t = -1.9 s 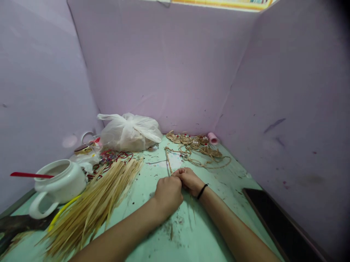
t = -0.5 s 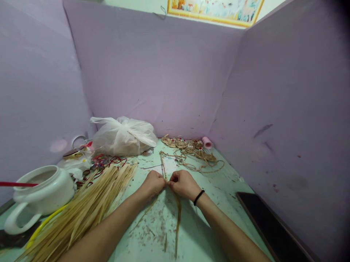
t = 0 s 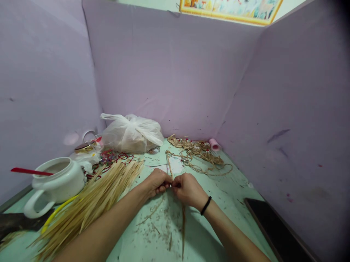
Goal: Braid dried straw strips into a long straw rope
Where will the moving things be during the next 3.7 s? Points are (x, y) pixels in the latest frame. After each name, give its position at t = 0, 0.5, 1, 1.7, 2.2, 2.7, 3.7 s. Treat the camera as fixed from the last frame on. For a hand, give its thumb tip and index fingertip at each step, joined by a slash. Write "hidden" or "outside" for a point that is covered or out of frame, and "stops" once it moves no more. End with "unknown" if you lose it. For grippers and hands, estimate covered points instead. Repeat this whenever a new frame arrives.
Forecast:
left hand: (171, 183)/(169, 185) (171, 183)/(170, 183) (168, 182)/(168, 185) (170, 181)/(171, 185) (171, 185)/(170, 186) (171, 184)/(169, 186) (167, 188)/(166, 192)
right hand: (176, 190)/(172, 193) (173, 181)/(173, 180) (173, 184)/(176, 186) (171, 182)/(175, 186) (172, 185)/(174, 185) (175, 187)/(175, 192) (172, 187)/(174, 190)

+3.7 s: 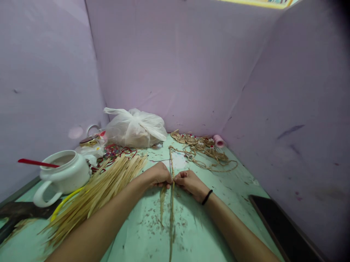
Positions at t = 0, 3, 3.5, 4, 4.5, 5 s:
braided straw rope: (172, 172) hidden hidden (180, 168) stops

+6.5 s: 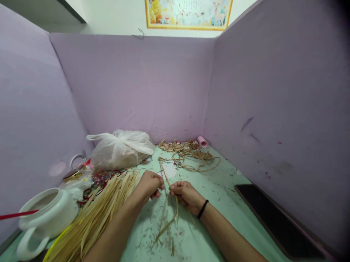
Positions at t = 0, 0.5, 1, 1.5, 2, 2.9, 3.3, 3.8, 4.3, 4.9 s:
left hand: (165, 185)/(167, 188) (168, 193)/(166, 196) (166, 195)/(165, 195) (166, 194)/(163, 194) (167, 194)/(164, 195) (128, 176)/(128, 177) (129, 185)/(130, 184) (128, 190)/(125, 190) (126, 184)/(125, 183) (132, 181)/(135, 182)
right hand: (170, 189)/(173, 194) (171, 193)/(172, 196) (172, 194)/(173, 198) (169, 199)/(169, 206) (168, 189)/(168, 193) (167, 193)/(170, 196) stops

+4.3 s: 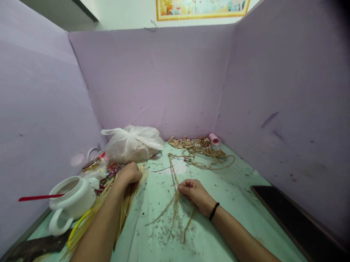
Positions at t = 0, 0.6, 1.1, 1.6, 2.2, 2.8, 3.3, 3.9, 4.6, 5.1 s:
dried straw strip: hidden (133, 194) (131, 187) (143, 196) (163, 211) (156, 215) (156, 213) (159, 216) (173, 225) (178, 228)
left hand: (137, 177)/(137, 176) (144, 175)/(146, 175) (140, 160)/(139, 162) unknown

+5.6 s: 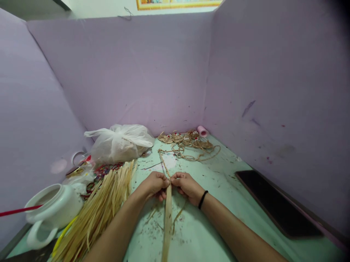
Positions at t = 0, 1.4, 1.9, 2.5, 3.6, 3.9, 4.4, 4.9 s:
dried straw strip: (167, 224) (196, 223) (196, 222) (200, 222) (192, 216) (194, 219) (194, 230) (196, 230)
left hand: (171, 183)/(169, 186) (171, 181)/(166, 185) (171, 185)/(168, 187) (170, 186)/(170, 188) (165, 187)/(165, 188) (166, 188)/(165, 190) (160, 189)/(160, 194) (166, 188)/(165, 193)
right hand: (171, 181)/(173, 182) (170, 181)/(174, 186) (171, 183)/(172, 186) (173, 186)/(172, 189) (173, 184)/(173, 187) (168, 182)/(168, 183) (166, 187)/(168, 191) (166, 185)/(169, 188)

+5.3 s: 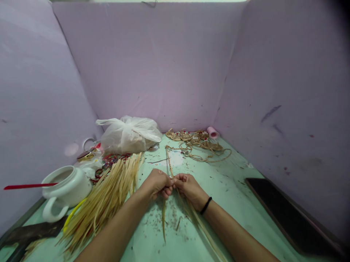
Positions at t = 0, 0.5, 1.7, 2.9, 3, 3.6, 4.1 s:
dried straw strip: (201, 227) (197, 219) (199, 221) (199, 221) (200, 222) (209, 223) (188, 211)
right hand: (171, 182)/(174, 185) (181, 180)/(183, 184) (206, 227)/(205, 232) unknown

